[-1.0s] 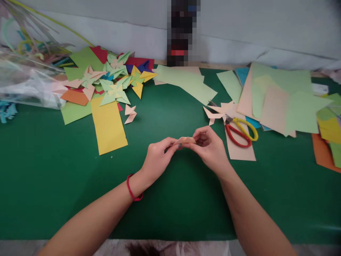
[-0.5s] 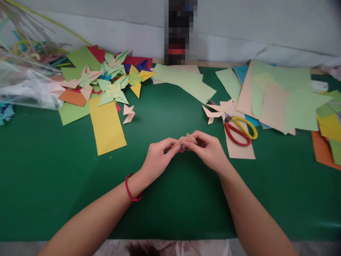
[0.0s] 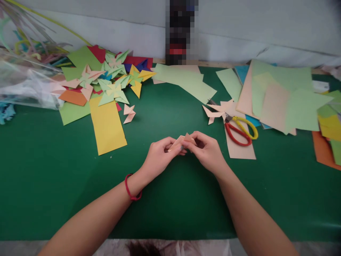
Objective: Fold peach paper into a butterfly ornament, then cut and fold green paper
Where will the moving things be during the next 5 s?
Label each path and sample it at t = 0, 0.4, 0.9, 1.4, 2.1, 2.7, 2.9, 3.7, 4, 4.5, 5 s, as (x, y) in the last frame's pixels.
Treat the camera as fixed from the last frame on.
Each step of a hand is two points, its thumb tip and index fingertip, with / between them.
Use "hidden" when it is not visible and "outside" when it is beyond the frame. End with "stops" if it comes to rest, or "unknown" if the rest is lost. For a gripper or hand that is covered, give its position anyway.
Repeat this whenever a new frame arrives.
folded peach paper butterfly piece: (184, 141) (183, 139) (187, 136) (188, 135) (188, 135) (188, 134) (188, 134) (185, 138) stops
left hand: (183, 145)/(183, 148) (183, 144)/(182, 146) (179, 143)/(176, 135) (175, 140)/(176, 135) (178, 142)/(175, 140) (177, 139)/(173, 135) (175, 138)/(173, 133) (181, 142)/(181, 146) (181, 141)/(181, 147) (181, 141)/(183, 147) (182, 143)/(182, 151)
right hand: (184, 142)/(188, 147) (183, 140)/(185, 144) (190, 135)/(191, 140) (192, 134)/(193, 138) (191, 133)/(192, 138) (192, 135)/(192, 138) (192, 135)/(193, 138) (187, 140)/(189, 144) (186, 140)/(188, 144) (185, 141)/(186, 144) (183, 142)/(186, 146)

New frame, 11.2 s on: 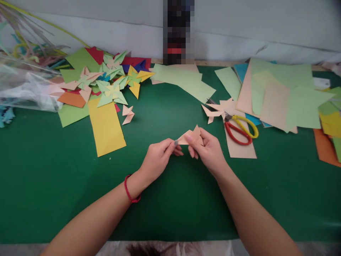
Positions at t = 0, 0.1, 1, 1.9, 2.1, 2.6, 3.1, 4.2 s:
left hand: (177, 142)/(181, 151) (177, 141)/(180, 153) (180, 143)/(183, 155) (179, 143)/(181, 156) (180, 144)/(182, 157) (183, 147)/(181, 154) (180, 141)/(178, 152) (184, 144)/(182, 152)
right hand: (187, 136)/(192, 143) (187, 136)/(192, 144) (182, 140)/(191, 148) (182, 141)/(191, 148) (180, 143)/(190, 150) (182, 143)/(190, 149) (185, 139)/(193, 147) (183, 141)/(188, 147)

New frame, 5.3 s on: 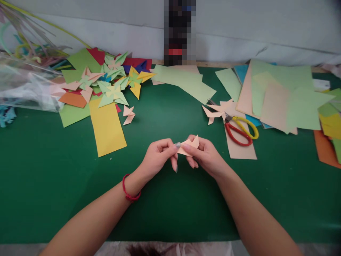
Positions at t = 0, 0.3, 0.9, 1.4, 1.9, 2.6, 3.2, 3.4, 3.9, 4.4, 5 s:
folded peach paper butterfly piece: (188, 146) (188, 147) (190, 147) (188, 153) (188, 150) (191, 147) (184, 151) (181, 147) (182, 152) (181, 155) (178, 153)
left hand: (180, 144)/(175, 157) (179, 143)/(175, 158) (183, 147)/(181, 155) (185, 151)/(178, 159) (183, 146)/(177, 159) (182, 151)/(173, 157) (176, 141)/(172, 152) (177, 141)/(175, 150) (180, 144)/(173, 154) (178, 142)/(172, 152) (176, 141)/(171, 151)
right hand: (183, 145)/(188, 152) (183, 145)/(188, 151) (184, 147)/(191, 152) (185, 153)/(190, 156) (186, 150)/(192, 154) (187, 148)/(195, 153) (183, 147)/(186, 155) (182, 146)/(181, 153) (183, 144)/(185, 151) (180, 148)/(183, 154) (179, 149)/(182, 155)

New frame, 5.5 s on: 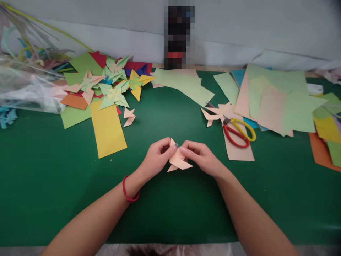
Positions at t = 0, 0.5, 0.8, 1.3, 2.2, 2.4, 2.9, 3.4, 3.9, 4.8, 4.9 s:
folded peach paper butterfly piece: (178, 157) (177, 161) (179, 158) (181, 158) (184, 162) (183, 162) (183, 162) (186, 156) (187, 154) (182, 140) (182, 141)
left hand: (178, 145)/(172, 154) (178, 143)/(172, 152) (176, 141)/(172, 152) (180, 148)/(177, 154) (182, 154)/(178, 162) (182, 154)/(177, 161) (181, 151)/(179, 158) (182, 152)/(180, 158) (184, 153)/(181, 160) (180, 146)/(176, 155) (180, 146)/(176, 155)
right hand: (180, 151)/(183, 158) (178, 156)/(180, 160) (179, 155)/(180, 158) (181, 149)/(183, 154) (183, 143)/(187, 153) (183, 142)/(186, 153) (182, 147)/(184, 153) (187, 139)/(190, 149) (187, 139)/(189, 148) (182, 143)/(183, 140) (183, 142)/(183, 141)

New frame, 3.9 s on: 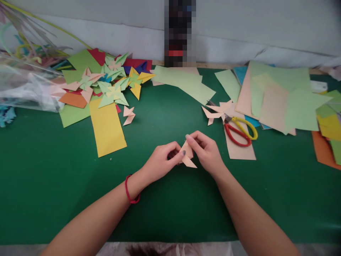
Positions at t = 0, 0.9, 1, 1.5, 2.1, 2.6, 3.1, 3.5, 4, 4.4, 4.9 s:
folded peach paper butterfly piece: (187, 153) (182, 139) (182, 140) (182, 141) (181, 141) (181, 139) (114, 101) (131, 112) (130, 110) (128, 109) (128, 108)
left hand: (184, 152)/(181, 159) (181, 145)/(176, 154) (180, 145)/(176, 154) (183, 148)/(177, 154) (180, 145)/(173, 153) (175, 139)/(174, 142) (117, 111)/(113, 105) (130, 116)/(132, 113) (133, 117)/(133, 111) (135, 113)/(130, 102) (135, 112)/(125, 96)
right hand: (188, 137)/(189, 147) (182, 142)/(183, 139) (184, 141)/(184, 140) (183, 141)/(187, 142) (183, 141)/(188, 146) (183, 139)/(186, 144) (181, 141)/(181, 144) (181, 141)/(181, 146) (197, 135)/(192, 132) (249, 121)/(243, 114) (250, 111)/(250, 109)

